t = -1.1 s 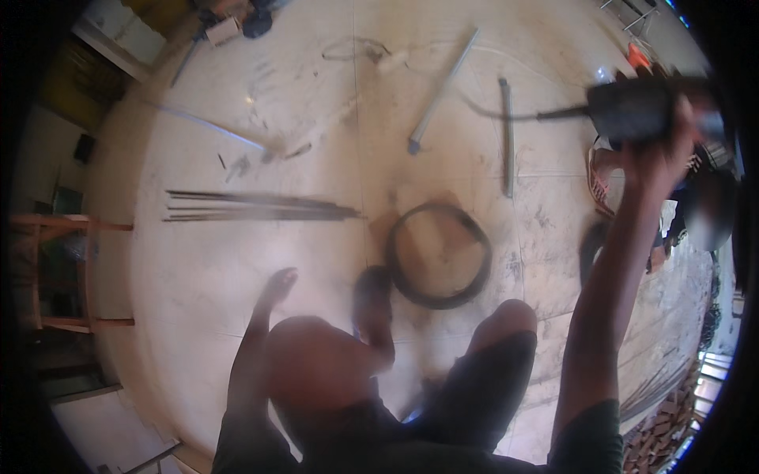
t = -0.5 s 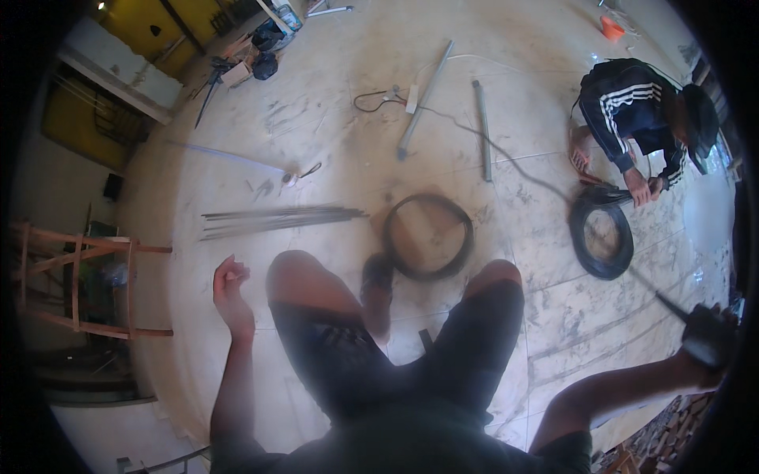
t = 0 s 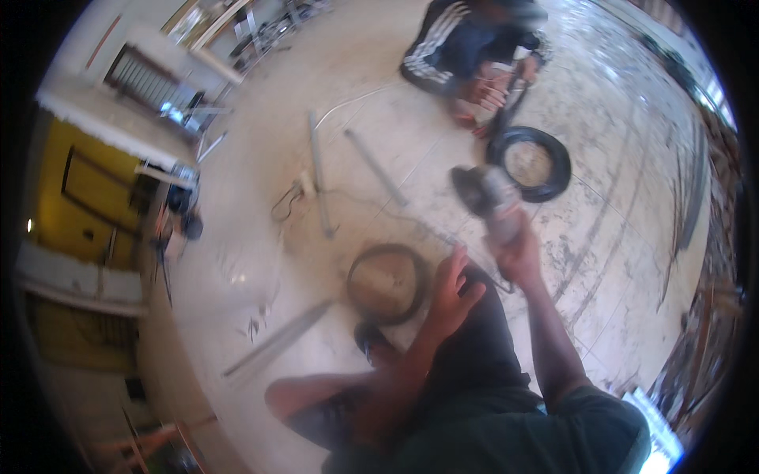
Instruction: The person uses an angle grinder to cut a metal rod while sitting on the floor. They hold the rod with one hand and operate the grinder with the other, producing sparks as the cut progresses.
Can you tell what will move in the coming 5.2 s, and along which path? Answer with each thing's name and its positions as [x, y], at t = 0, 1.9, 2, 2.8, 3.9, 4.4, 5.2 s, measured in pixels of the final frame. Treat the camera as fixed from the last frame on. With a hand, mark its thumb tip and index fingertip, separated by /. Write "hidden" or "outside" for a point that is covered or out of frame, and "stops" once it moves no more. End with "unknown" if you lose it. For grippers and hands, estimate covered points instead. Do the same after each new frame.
corded angle grinder: [495, 204] [412, 221] [409, 222] [420, 225] [441, 216] [422, 219] [464, 22]
left hand: [477, 283]/[457, 248] [438, 299]/[407, 254] [438, 298]/[407, 254] [440, 303]/[414, 258] [447, 297]/[415, 253] [438, 276]/[408, 255] [303, 374]/[307, 359]
right hand: [490, 238]/[504, 217] [426, 241]/[408, 229] [426, 235]/[404, 227] [439, 223]/[409, 229] [473, 210]/[427, 211] [407, 238]/[419, 228] [469, 44]/[468, 26]

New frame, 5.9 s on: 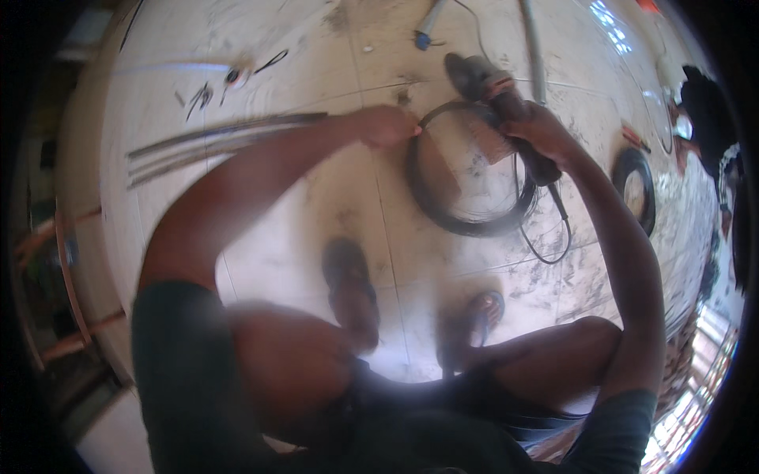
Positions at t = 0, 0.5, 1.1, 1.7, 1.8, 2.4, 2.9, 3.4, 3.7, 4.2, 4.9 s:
corded angle grinder: [508, 109] [505, 126] [505, 120] [488, 119] [495, 121] [500, 131] stops
left hand: [417, 131]/[388, 140] [414, 140]/[405, 139] [417, 149]/[404, 160] [425, 153]/[411, 161] [427, 146]/[414, 153] [428, 143]/[412, 157] [426, 148]/[408, 166] [427, 151]/[414, 165] [418, 160]/[411, 168] [425, 155]/[417, 166] [427, 152]/[414, 166]
right hand: [504, 126]/[507, 120] [493, 145]/[494, 122] [502, 143]/[508, 127] [483, 139]/[492, 126] [489, 141]/[498, 126] [499, 151]/[506, 136] [495, 150]/[501, 132] stops

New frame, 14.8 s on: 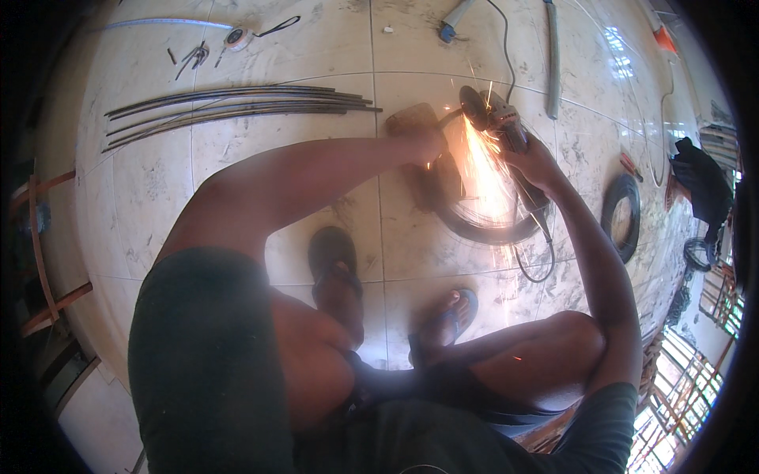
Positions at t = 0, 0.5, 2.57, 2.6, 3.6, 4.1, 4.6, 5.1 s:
right hand: [503, 155]/[507, 134] [502, 155]/[510, 138] [504, 163]/[513, 149] [504, 162]/[513, 148] [503, 159]/[512, 142] stops

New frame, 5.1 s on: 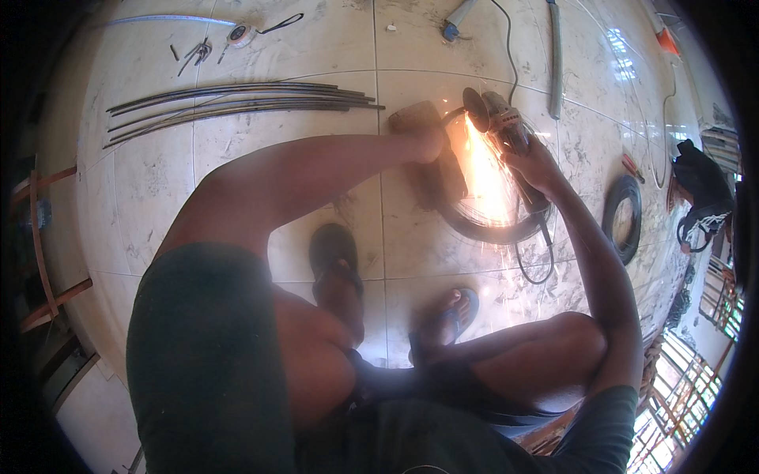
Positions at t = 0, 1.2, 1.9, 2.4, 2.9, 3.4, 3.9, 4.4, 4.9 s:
left hand: [435, 144]/[422, 156] [436, 143]/[424, 156] [432, 147]/[422, 158] [435, 146]/[426, 159] [433, 147]/[425, 158] [430, 144]/[420, 156] [432, 140]/[426, 152] [418, 147]/[411, 157] [431, 148]/[424, 155]

